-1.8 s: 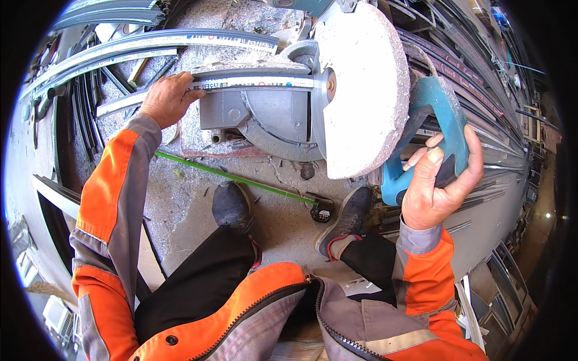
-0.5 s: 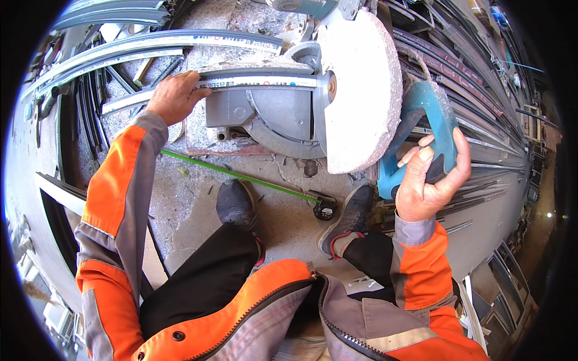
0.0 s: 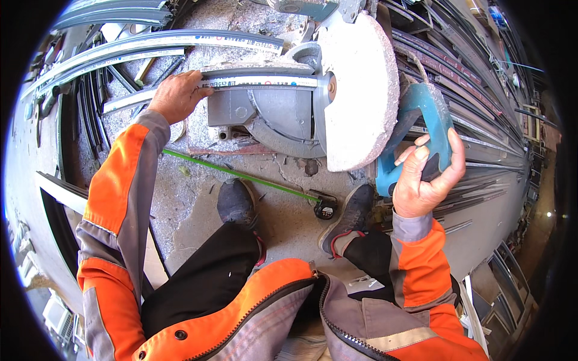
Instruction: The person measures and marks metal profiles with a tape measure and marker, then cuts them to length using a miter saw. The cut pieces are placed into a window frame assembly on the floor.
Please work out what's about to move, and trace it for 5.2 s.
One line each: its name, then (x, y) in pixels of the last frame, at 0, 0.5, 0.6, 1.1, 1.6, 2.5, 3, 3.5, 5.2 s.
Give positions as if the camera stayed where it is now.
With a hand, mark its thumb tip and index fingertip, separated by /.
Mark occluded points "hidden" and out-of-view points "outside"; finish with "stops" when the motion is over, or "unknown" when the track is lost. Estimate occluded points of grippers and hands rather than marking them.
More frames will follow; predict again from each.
miter saw head with white guard and teal handle: (368, 95) (362, 98) (361, 98) (391, 64) (387, 14) outside stops
short metal strip with white film and blue dot: (211, 85) (212, 85) (212, 84) (210, 85) (191, 103) (167, 171) (170, 172) (179, 170) (144, 240)
short dark metal strip with white printed film: (213, 76) (213, 76) (214, 75) (212, 76) (191, 96) (168, 165) (171, 165) (179, 164) (148, 234)
long metal profile with white printed film: hidden hidden hidden hidden (425, 120) (436, 119) (440, 125) (447, 120) (447, 120)
left hand: (210, 90)/(193, 88) (210, 90)/(193, 88) (210, 90)/(194, 88) (210, 91)/(194, 89) (198, 109)/(181, 107) (173, 182)/(153, 177) (181, 181)/(161, 178) (188, 179)/(167, 175) (193, 256)/(181, 228)
right hand: (418, 146)/(450, 130) (408, 152)/(441, 139) (407, 152)/(440, 140) (469, 62)/(475, 36) unknown

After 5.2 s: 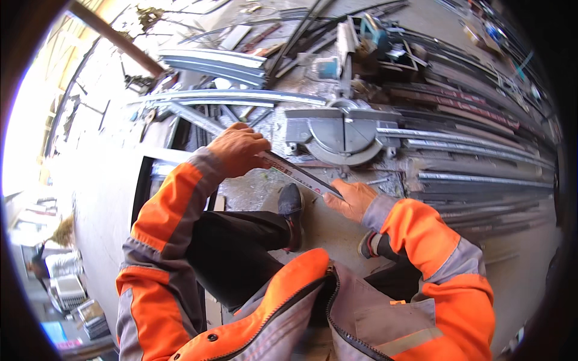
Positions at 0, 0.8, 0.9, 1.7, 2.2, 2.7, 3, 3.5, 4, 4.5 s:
short metal strip with white film and blue dot: (248, 149) (296, 174) (298, 174) (291, 169) (223, 131) (159, 161) (176, 178) stops
short dark metal strip with white printed film: (252, 146) (299, 171) (303, 171) (310, 165) (295, 158) (286, 165) (284, 178) stops
left hand: (267, 167)/(267, 152) (299, 170)/(306, 178) (300, 171)/(306, 177) (294, 170)/(300, 175) (227, 130)/(237, 133) (156, 157)/(168, 159) (177, 175)/(188, 177) (185, 173)/(196, 178) (184, 175)/(193, 178) (182, 177)/(191, 180)
right hand: (323, 198)/(336, 192) (319, 192)/(321, 209) (320, 191)/(321, 207) (324, 184)/(329, 201) (324, 189)/(333, 198) (334, 213)/(344, 210) (331, 223)/(340, 215) (327, 226)/(335, 219) stops

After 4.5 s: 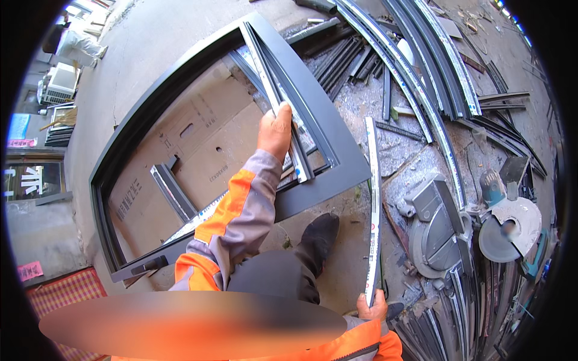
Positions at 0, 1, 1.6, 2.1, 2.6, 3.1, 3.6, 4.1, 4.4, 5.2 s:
short metal strip with white film and blue dot: (278, 102) (280, 101) (279, 103) (285, 103) (286, 102) (286, 102) (286, 102) (275, 105) (366, 118) (413, 198)
short dark metal strip with white printed film: (375, 212) (376, 213) (375, 215) (372, 216) (366, 213) (359, 214) (353, 216) (337, 226) (355, 212) (352, 224)
left hand: (286, 103)/(291, 116) (287, 101)/(294, 114) (284, 101)/(290, 113) (291, 98)/(297, 112) (293, 96)/(296, 113) (293, 95)/(297, 112) (293, 96)/(296, 109) (274, 89)/(283, 100) (370, 104)/(371, 116) (410, 196)/(398, 188)
right hand: (360, 296)/(368, 294) (360, 296)/(369, 292) (360, 298)/(368, 295) (358, 299)/(367, 296) (356, 299)/(366, 296) (351, 299)/(362, 294) (348, 296)/(358, 292) (344, 281)/(353, 274) (365, 261)/(376, 247) (421, 265)/(416, 261)

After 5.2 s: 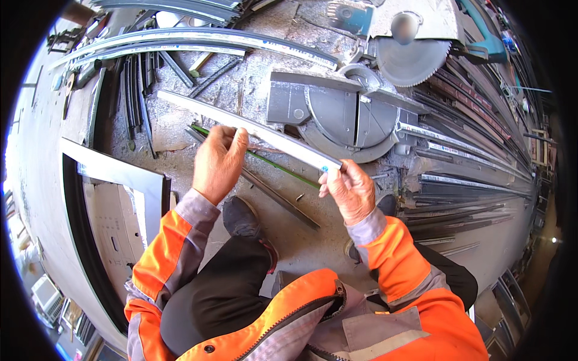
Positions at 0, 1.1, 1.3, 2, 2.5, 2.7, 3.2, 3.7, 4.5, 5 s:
miter saw head with white guard and teal handle: (420, 27) (420, 27) (420, 27) (424, 36) (416, 102) (413, 103) (412, 105) (414, 104) (417, 99) (419, 97)
short metal strip with white film and blue dot: (248, 128) (264, 87) stops
left hand: (245, 130)/(235, 132) (273, 94)/(259, 91) (275, 90)/(260, 87) (277, 88)/(262, 85) (274, 90)/(259, 87) stops
right hand: (330, 173)/(326, 170) (448, 107)/(436, 105) (503, 67)/(489, 61) (468, 4)/outside (460, 129)/(479, 112) (455, 136)/(477, 118) (456, 139)/(478, 121) (459, 134)/(479, 116) (465, 125)/(483, 106) (467, 120)/(483, 103)

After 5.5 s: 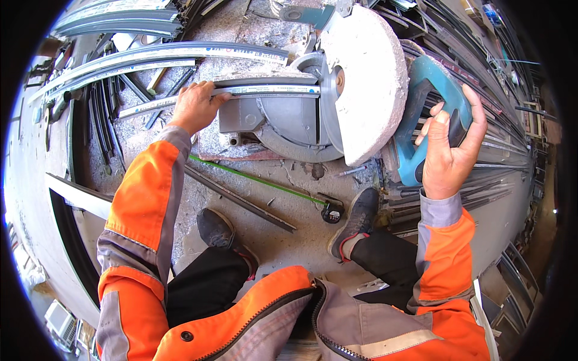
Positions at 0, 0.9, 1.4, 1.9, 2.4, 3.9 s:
miter saw head with white guard and teal handle: (376, 83) (374, 88) (371, 90) (369, 93) (365, 96) (375, 4)
short metal strip with white film and blue dot: (217, 91) (217, 91) (216, 91) (216, 92) (215, 92) (167, 114)
left hand: (228, 95)/(209, 97) (227, 95)/(209, 96) (227, 95)/(209, 97) (227, 95)/(209, 97) (227, 95)/(209, 97) (177, 125)/(160, 114)
right hand: (438, 111)/(462, 86) (434, 119)/(460, 95) (428, 124)/(457, 102) (421, 133)/(452, 111) (415, 139)/(447, 121) outside

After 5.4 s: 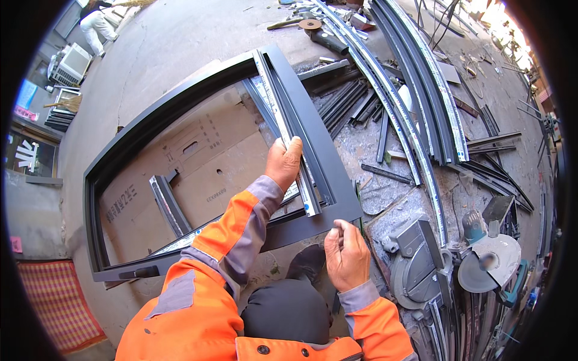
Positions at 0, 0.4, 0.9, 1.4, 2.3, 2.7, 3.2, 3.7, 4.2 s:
short metal strip with white film and blue dot: (286, 134) (290, 134) (292, 135) (290, 136) (302, 135) (305, 136) (301, 129) stops
left hand: (299, 138)/(301, 150) (302, 138)/(301, 150) (302, 138)/(304, 149) (299, 140)/(301, 150) (308, 126)/(312, 143) (308, 123)/(308, 140) (311, 126)/(303, 140) (308, 92)/(288, 105) (311, 89)/(291, 99)
right hand: (331, 231)/(338, 223) (333, 243)/(338, 237) (332, 247)/(335, 241) (333, 247)/(335, 241) (349, 239)/(351, 232) (345, 208)/(365, 191) (323, 197)/(350, 191) (324, 197)/(350, 192) (329, 196)/(352, 192)

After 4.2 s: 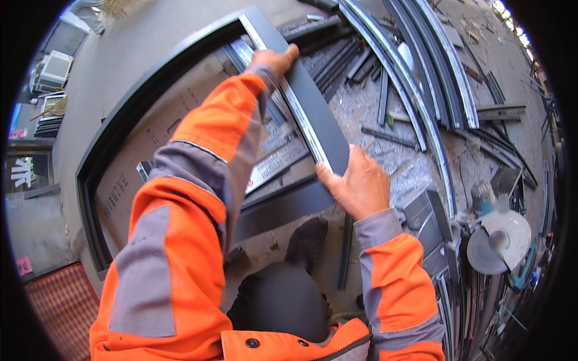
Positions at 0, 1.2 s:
short metal strip with white film and blue dot: (287, 90) (292, 110)
short dark metal strip with white printed film: (349, 224) (342, 210)
left hand: (295, 49)/(275, 62) (328, 151)/(321, 159)
right hand: (324, 167)/(351, 160) (332, 270)/(343, 267)

